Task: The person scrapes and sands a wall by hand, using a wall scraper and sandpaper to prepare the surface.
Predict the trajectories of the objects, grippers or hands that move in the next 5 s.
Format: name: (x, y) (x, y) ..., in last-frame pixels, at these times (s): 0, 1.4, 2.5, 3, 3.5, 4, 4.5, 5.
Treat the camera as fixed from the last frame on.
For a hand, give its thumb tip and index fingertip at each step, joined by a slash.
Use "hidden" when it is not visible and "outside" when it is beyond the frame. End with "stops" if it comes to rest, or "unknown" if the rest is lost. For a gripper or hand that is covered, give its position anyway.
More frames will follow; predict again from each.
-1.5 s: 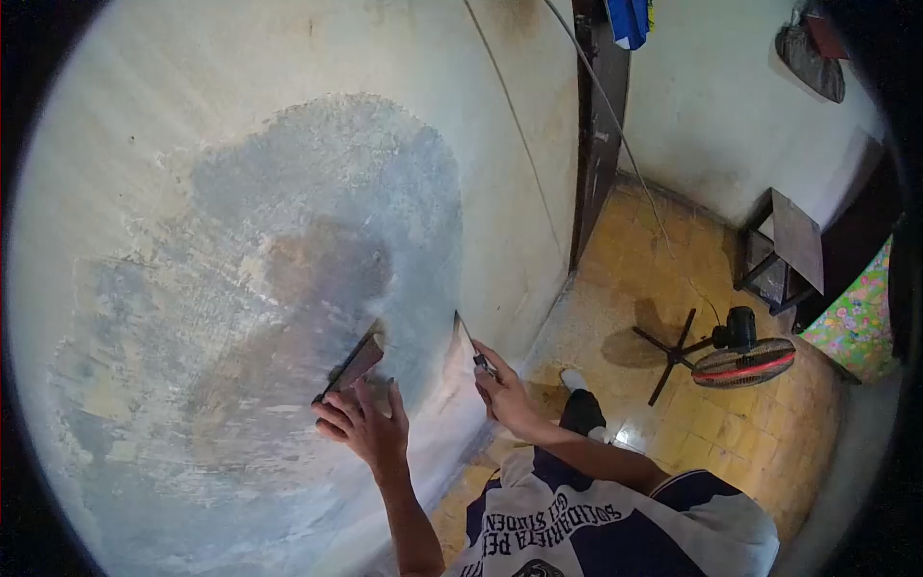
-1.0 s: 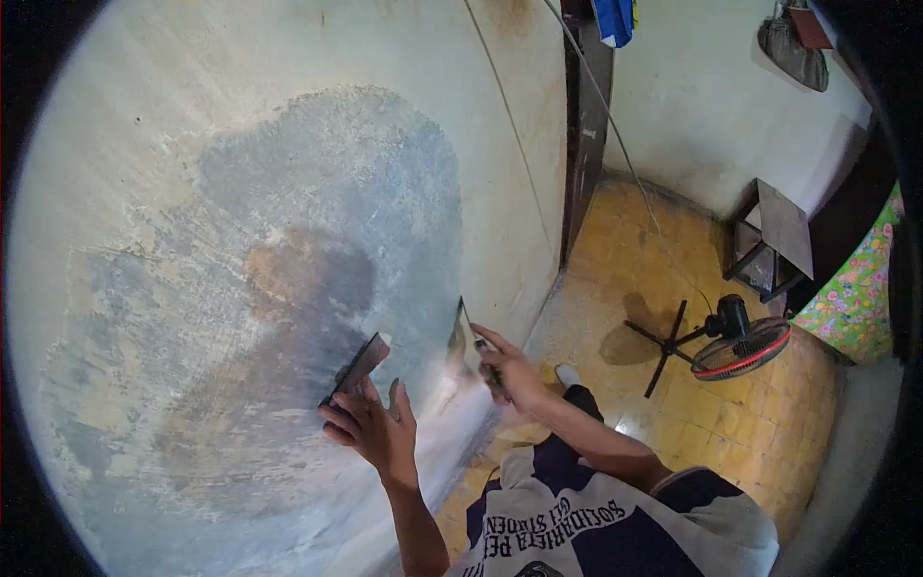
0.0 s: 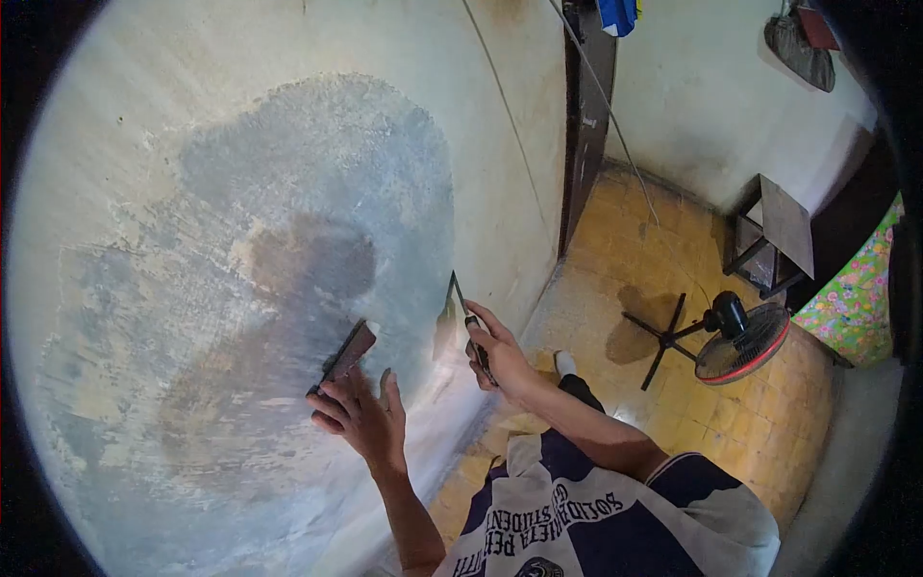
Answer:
metal wall scraper with black handle: (470, 319) (493, 383) (472, 321) (480, 329) (487, 345) (485, 340) (478, 310) (473, 296)
folded piece of sandpaper: (348, 359) (433, 439) (412, 430) (414, 419) (413, 420) (415, 412) (418, 404) (417, 382)
left hand: (389, 377)/(348, 365) (430, 456)/(423, 436) (409, 449)/(402, 424) (414, 441)/(403, 414) (413, 443)/(401, 415) (413, 437)/(401, 408) (415, 428)/(406, 399) (411, 402)/(408, 376)
right hand: (473, 326)/(465, 307) (503, 397)/(490, 383) (491, 378)/(491, 365) (514, 397)/(513, 378) (517, 400)/(512, 389) (525, 400)/(514, 391) (506, 376)/(498, 365) (502, 364)/(508, 345)

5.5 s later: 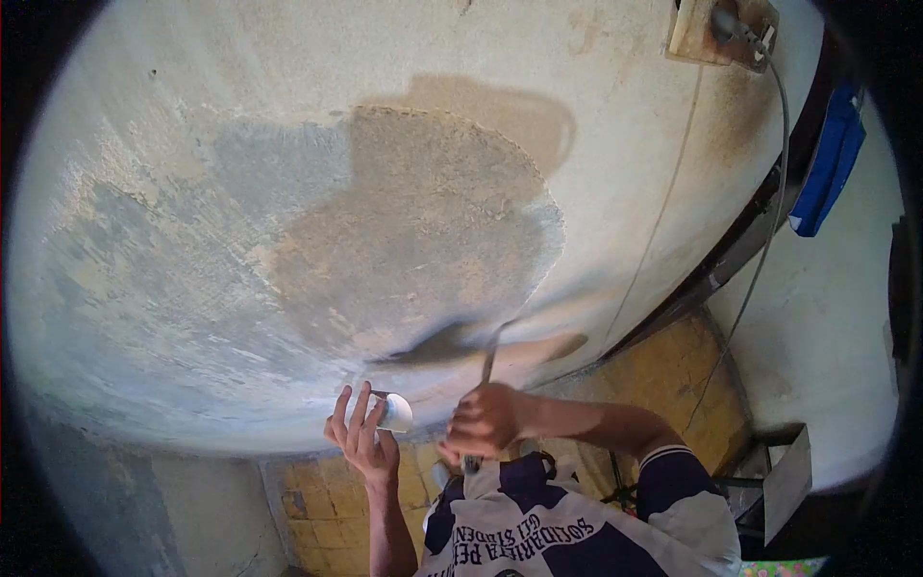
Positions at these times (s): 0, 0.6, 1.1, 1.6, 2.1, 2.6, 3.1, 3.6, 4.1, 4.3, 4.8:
metal wall scraper with black handle: (485, 379) (487, 402) (495, 387) (500, 377) (515, 351) (523, 351) (528, 373) (534, 382) (493, 425) (545, 419) (492, 437)
folded piece of sandpaper: (388, 413) (381, 415) (385, 415) (388, 414) (389, 416) (387, 418) (389, 421) (393, 419) (369, 430) (365, 427) (333, 422)
left hand: (369, 421)/(385, 402) (365, 425)/(377, 405) (369, 426)/(382, 404) (371, 424)/(383, 407) (373, 423)/(382, 408) (375, 425)/(382, 411) (377, 426)/(381, 413) (379, 428)/(385, 412) (358, 437)/(368, 423) (357, 434)/(364, 421) (326, 427)/(334, 415)
right hand: (449, 457)/(459, 443) (466, 493)/(468, 475) (461, 472)/(485, 459) (472, 468)/(483, 451) (470, 441)/(483, 429) (491, 470)/(499, 449) (505, 487)/(516, 473) (513, 492)/(522, 478) (495, 449)/(496, 421) (577, 448)/(600, 418) (485, 459)/(502, 425)

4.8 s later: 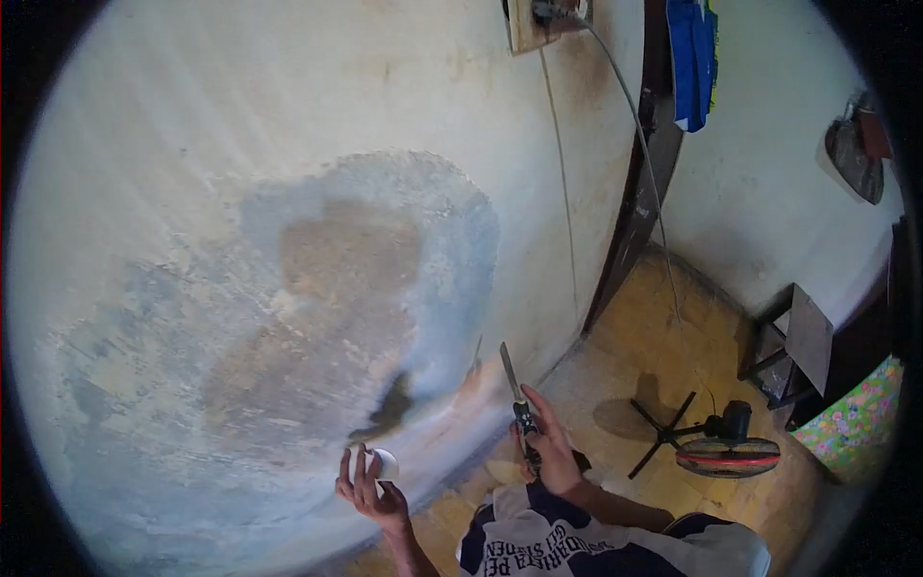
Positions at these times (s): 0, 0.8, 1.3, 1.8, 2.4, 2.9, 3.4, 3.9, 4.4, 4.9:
metal wall scraper with black handle: (521, 405) (522, 401) (530, 450) (503, 435) (488, 428) (481, 416) (481, 407) (465, 419) (506, 467) (531, 461)
folded piece of sandpaper: (379, 466) (381, 486) (383, 477) (381, 470) (395, 437) (388, 428) (392, 416) (407, 410) (403, 453) (436, 491)
left hand: (375, 475)/(378, 458) (372, 495)/(379, 484) (380, 482)/(379, 471) (381, 474)/(379, 463) (375, 443)/(378, 446) (383, 425)/(382, 441) (403, 433)/(390, 428) (399, 415)/(393, 420) (399, 459)/(385, 460) (439, 506)/(421, 503)
right hand: (525, 426)/(523, 393) (525, 422)/(531, 390) (539, 434)/(553, 430) (540, 438)/(528, 445) (514, 443)/(491, 456) (485, 431)/(482, 430) (481, 423)/(475, 431) (467, 433)/(461, 444) (501, 465)/(510, 439) (521, 481)/(521, 467)

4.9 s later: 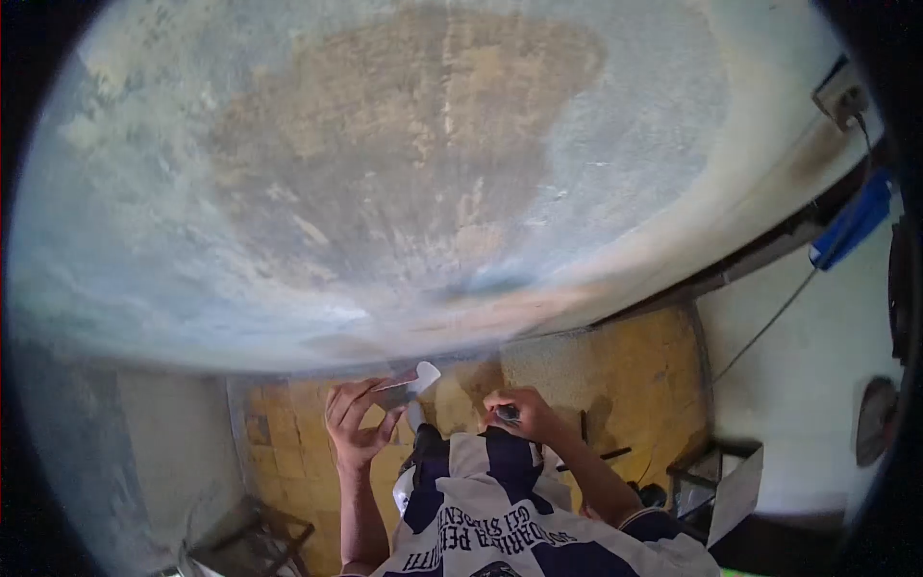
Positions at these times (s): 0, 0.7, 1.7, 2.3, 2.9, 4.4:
metal wall scraper with black handle: (505, 413) (481, 340) (473, 354) (477, 353) (484, 351) (500, 334)
folded piece of sandpaper: (405, 385) (429, 445) (443, 425) (436, 440) (429, 438) (401, 444)
left hand: (397, 402)/(384, 389) (438, 459)/(416, 458) (442, 442)/(424, 436) (439, 453)/(422, 451) (433, 451)/(416, 452) (410, 457)/(389, 459)
right hand: (483, 425)/(492, 412) (448, 386)/(461, 375) (465, 406)/(458, 394) (472, 405)/(463, 400) (471, 405)/(463, 402) (487, 400)/(482, 397)

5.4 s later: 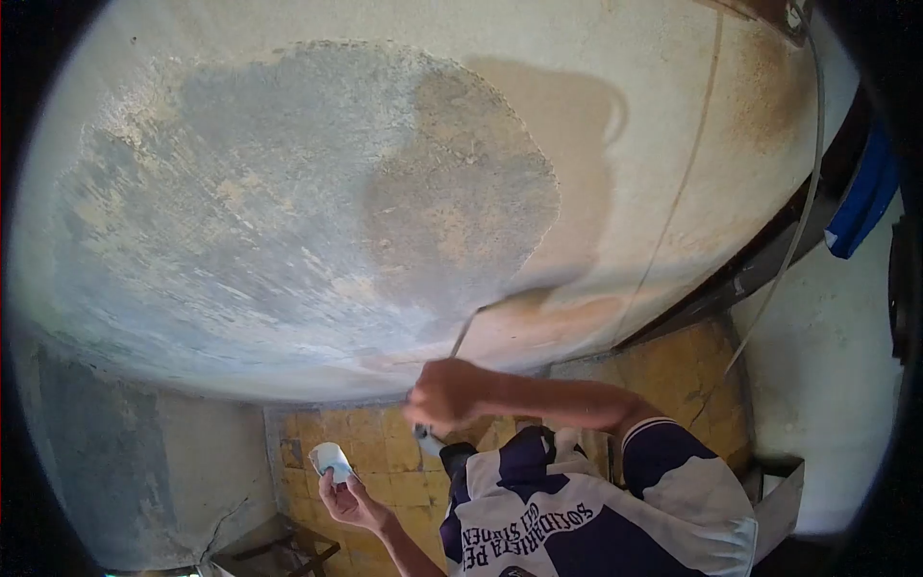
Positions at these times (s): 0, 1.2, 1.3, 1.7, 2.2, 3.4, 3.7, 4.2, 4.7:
metal wall scraper with black handle: (453, 356) (559, 396) (556, 397) (539, 391) (533, 404) (424, 442) (414, 402) (428, 381) (429, 377)
folded piece of sandpaper: (332, 463) (356, 80) (380, 87) (461, 111) (525, 275) (321, 408) (308, 394) (304, 395) (311, 388)
left hand: (347, 477)/(327, 470) (382, 135)/(366, 63) (391, 134)/(392, 61) (469, 172)/(466, 99) (503, 322)/(520, 279) (318, 421)/(319, 408) (304, 409)/(306, 394) (299, 410)/(303, 394) (305, 402)/(309, 388)
right hand: (426, 426)/(428, 412) (540, 401)/(555, 398) (538, 401)/(553, 398) (524, 396)/(540, 390) (521, 414)/(536, 406) (433, 444)/(416, 443) (414, 407)/(400, 413) (433, 386)/(415, 395) (440, 377)/(416, 389)

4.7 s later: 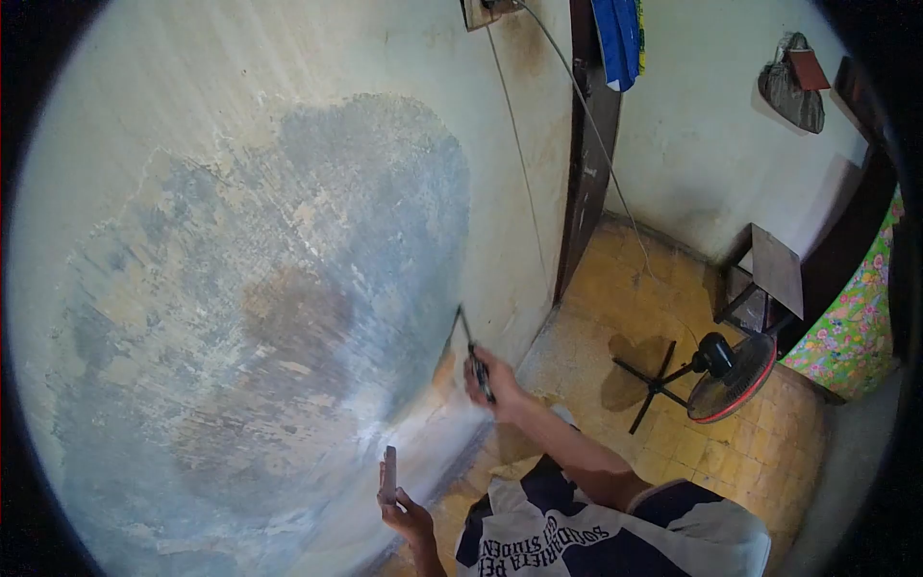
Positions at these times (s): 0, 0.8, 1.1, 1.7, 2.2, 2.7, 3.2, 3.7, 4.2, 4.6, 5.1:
metal wall scraper with black handle: (472, 351) (488, 329) (495, 338) (515, 328) (490, 307) (489, 306) (481, 301) (485, 284) (485, 289) (484, 267) (518, 348)
folded piece of sandpaper: (389, 476) (393, 450) (394, 440) (399, 455) (411, 459) (410, 445) (404, 449) (403, 450) (402, 447) (406, 439) (406, 424)
left hand: (395, 491)/(388, 479) (397, 463)/(390, 450) (400, 455)/(392, 439) (407, 470)/(395, 457) (419, 469)/(407, 462) (419, 457)/(405, 445) (412, 465)/(398, 448) (409, 463)/(404, 454) (411, 462)/(407, 457) (411, 457)/(404, 438) (412, 441)/(403, 423)
right hand: (478, 344)/(472, 367) (493, 326)/(488, 349) (514, 365)/(515, 346) (494, 348)/(509, 337) (513, 353)/(508, 342) (519, 357)/(516, 343) (508, 354)/(506, 340) (495, 332)/(498, 328) (500, 337)/(505, 323) (502, 323)/(502, 316) (524, 374)/(505, 349)

